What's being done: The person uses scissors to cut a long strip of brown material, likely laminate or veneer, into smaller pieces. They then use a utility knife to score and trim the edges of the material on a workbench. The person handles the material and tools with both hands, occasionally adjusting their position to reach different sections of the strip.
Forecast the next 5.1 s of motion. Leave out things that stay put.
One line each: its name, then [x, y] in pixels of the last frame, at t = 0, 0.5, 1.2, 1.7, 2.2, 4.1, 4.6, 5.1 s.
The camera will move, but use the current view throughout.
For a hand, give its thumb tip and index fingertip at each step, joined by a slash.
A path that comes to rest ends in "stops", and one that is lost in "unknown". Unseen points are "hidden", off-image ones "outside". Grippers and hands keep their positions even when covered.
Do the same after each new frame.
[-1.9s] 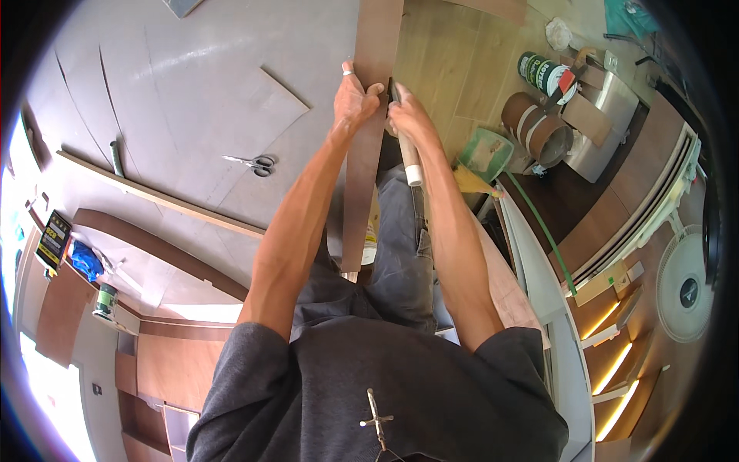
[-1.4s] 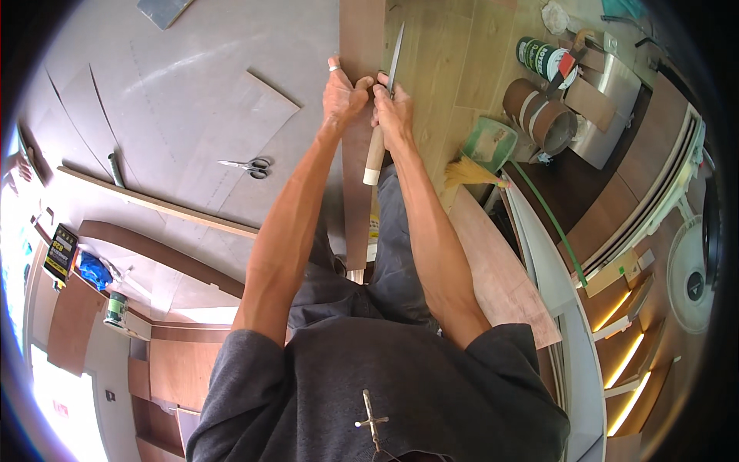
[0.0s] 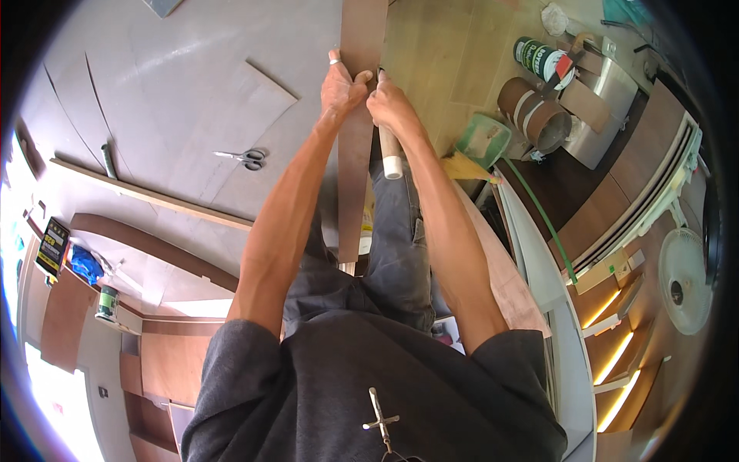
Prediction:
metal file with wooden handle: [386, 122] [384, 120] [388, 103] [383, 99] stops
left hand: [368, 72]/[343, 53] [364, 72]/[340, 54] [363, 73]/[340, 55] [351, 68]/[339, 55] [352, 67]/[341, 55] [365, 69]/[342, 55] stops
right hand: [375, 95]/[375, 69] [370, 100]/[373, 76] [384, 86]/[380, 78] [376, 77]/[370, 77] [373, 72]/[369, 77] [379, 85]/[375, 85] [370, 83]/[373, 81] [370, 84]/[371, 84]

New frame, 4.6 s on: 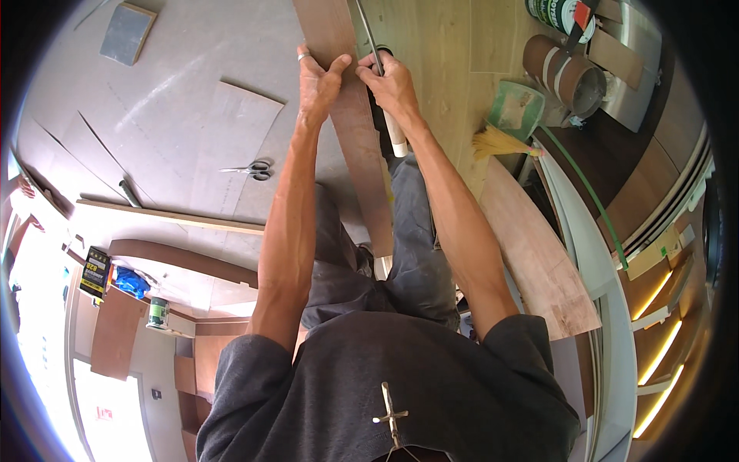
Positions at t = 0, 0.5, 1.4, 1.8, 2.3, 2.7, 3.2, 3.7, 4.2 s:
metal file with wooden handle: [382, 79] [383, 79] [386, 111] [385, 114] [387, 115] [381, 117] [384, 109] [383, 109] [376, 110]
right hand: [360, 69]/[365, 65] [360, 70]/[364, 69] [370, 96]/[384, 73] [363, 88]/[376, 68] [365, 87]/[377, 68] [362, 93]/[376, 68] [366, 86]/[378, 67] [362, 85]/[375, 60] [358, 88]/[371, 62]

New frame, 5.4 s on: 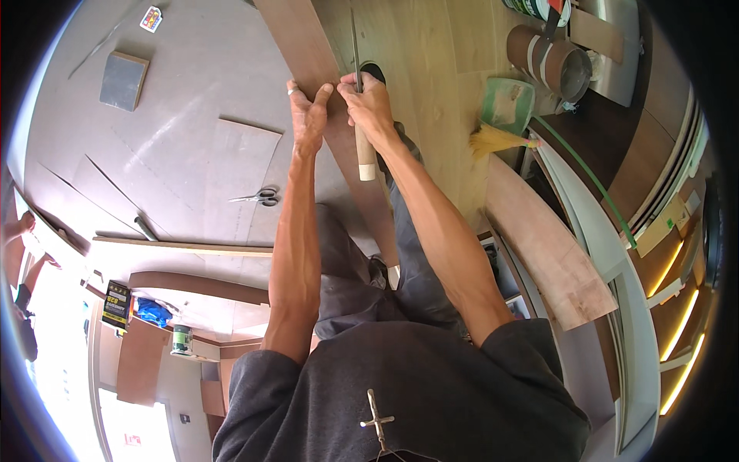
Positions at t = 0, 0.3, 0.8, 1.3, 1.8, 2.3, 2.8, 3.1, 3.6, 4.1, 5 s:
long brown laminate strip: [331, 102] [330, 101] [331, 99] [333, 105] [336, 112] stops
metal file with wooden handle: [360, 98] [358, 94] [357, 93] [366, 106] [367, 139] [367, 136] [369, 126] [372, 133] [374, 130] [374, 125] [368, 126]
right hand: [340, 84]/[344, 84] [337, 82]/[345, 84] [338, 83]/[343, 84] [348, 82]/[354, 78] [346, 116]/[357, 91] [345, 117]/[357, 90] [348, 107]/[353, 80] [351, 112]/[358, 85] [350, 105]/[358, 84] [352, 101]/[359, 81] [344, 100]/[354, 78]

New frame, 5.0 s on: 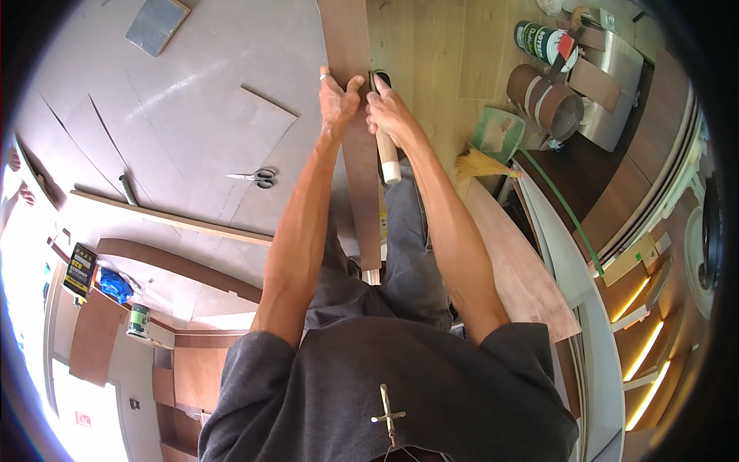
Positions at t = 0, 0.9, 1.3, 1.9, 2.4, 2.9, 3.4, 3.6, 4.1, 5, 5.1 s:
long brown laminate strip: [357, 104] [355, 99] [365, 100] [367, 94] [376, 117] [394, 243] [398, 386] [395, 411] [386, 432] [373, 430] [359, 430]
metal file with wooden handle: [381, 125] [392, 105] [397, 89] [408, 94] [422, 120] [457, 241] [452, 384] [442, 404] [432, 441] [442, 399] [445, 348]
left hand: [359, 77]/[340, 68] [350, 74]/[340, 66] [355, 72]/[352, 60] [359, 71]/[352, 56] [368, 94]/[361, 65] [385, 267]/[390, 216] [384, 413]/[390, 409] [383, 432]/[389, 433] [375, 445]/[380, 450] [363, 452]/outside [349, 450]/outside
right hand: [367, 95]/[376, 78] [385, 94]/[384, 86] [378, 81]/[389, 62] [388, 78]/[400, 55] [414, 108]/[414, 78] [438, 257]/[464, 201] [431, 399]/[450, 388] [427, 420]/[437, 411] [423, 454]/[425, 457] [436, 412]/[440, 407] [440, 361]/[447, 346]

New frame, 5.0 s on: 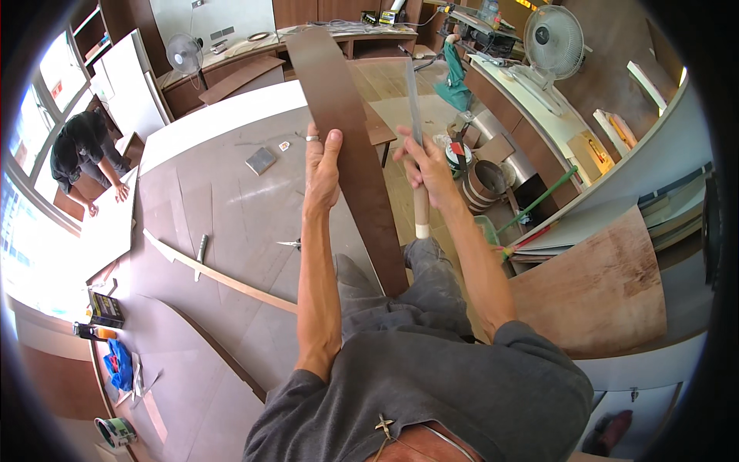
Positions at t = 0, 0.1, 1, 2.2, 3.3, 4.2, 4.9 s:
long brown laminate strip: [352, 150] [338, 151] [333, 164] [348, 150] [135, 169] [191, 371] [251, 421]
metal file with wooden handle: [418, 150] [425, 183] [447, 257] [446, 253] [437, 229] [397, 232] [369, 246]
left hand: [337, 131]/[331, 109] [323, 135]/[313, 114] [314, 134]/[308, 119] [329, 128]/[323, 113] [60, 182]/[83, 150] [156, 419]/[138, 402] [238, 429]/[231, 425]
right hand: [410, 141]/[399, 131] [416, 172]/[409, 164] [441, 256]/[443, 253] [443, 256]/[444, 253] [428, 221]/[426, 223] [385, 220]/[385, 222] [358, 235]/[358, 237]

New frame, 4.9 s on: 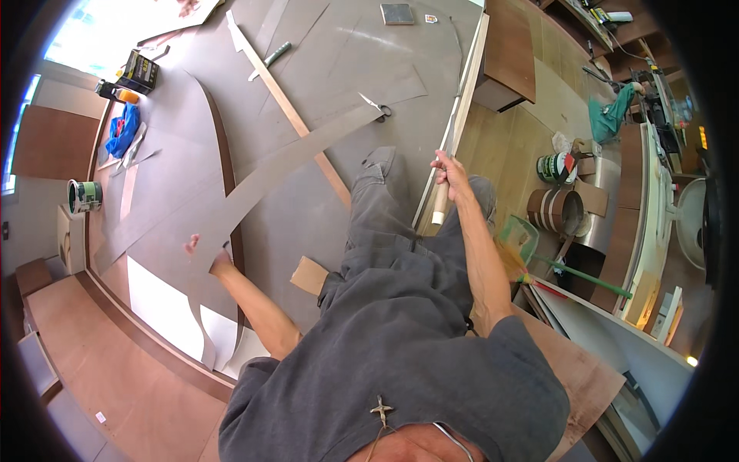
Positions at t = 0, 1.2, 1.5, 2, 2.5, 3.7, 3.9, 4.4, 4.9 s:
long brown laminate strip: [210, 237] [267, 231] [267, 231] [267, 231] [320, 121] [328, 174] [338, 167] [330, 176] [328, 179]
metal file with wooden handle: [445, 173] [407, 162] stops
black-handled scissors: [378, 107] [378, 107] [378, 107] [383, 95] [409, 106] [464, 70] [492, 115] [476, 143] [471, 138]
left hand: [189, 249]/[186, 241] [335, 179]/[336, 176] [362, 121]/[363, 123] [340, 93]/[349, 99] [351, 83]/[356, 80] [444, 124]/[451, 119] [451, 130]/[450, 123] [459, 134]/[460, 131] [460, 135]/[462, 133]
right hand: [440, 151]/[437, 152] [416, 170]/[418, 158] [397, 117]/[398, 113] [383, 115]/[393, 112] [411, 122]/[398, 126] [466, 104]/[477, 96] [497, 148]/[494, 151] [487, 184]/[481, 188] [489, 177]/[485, 187]

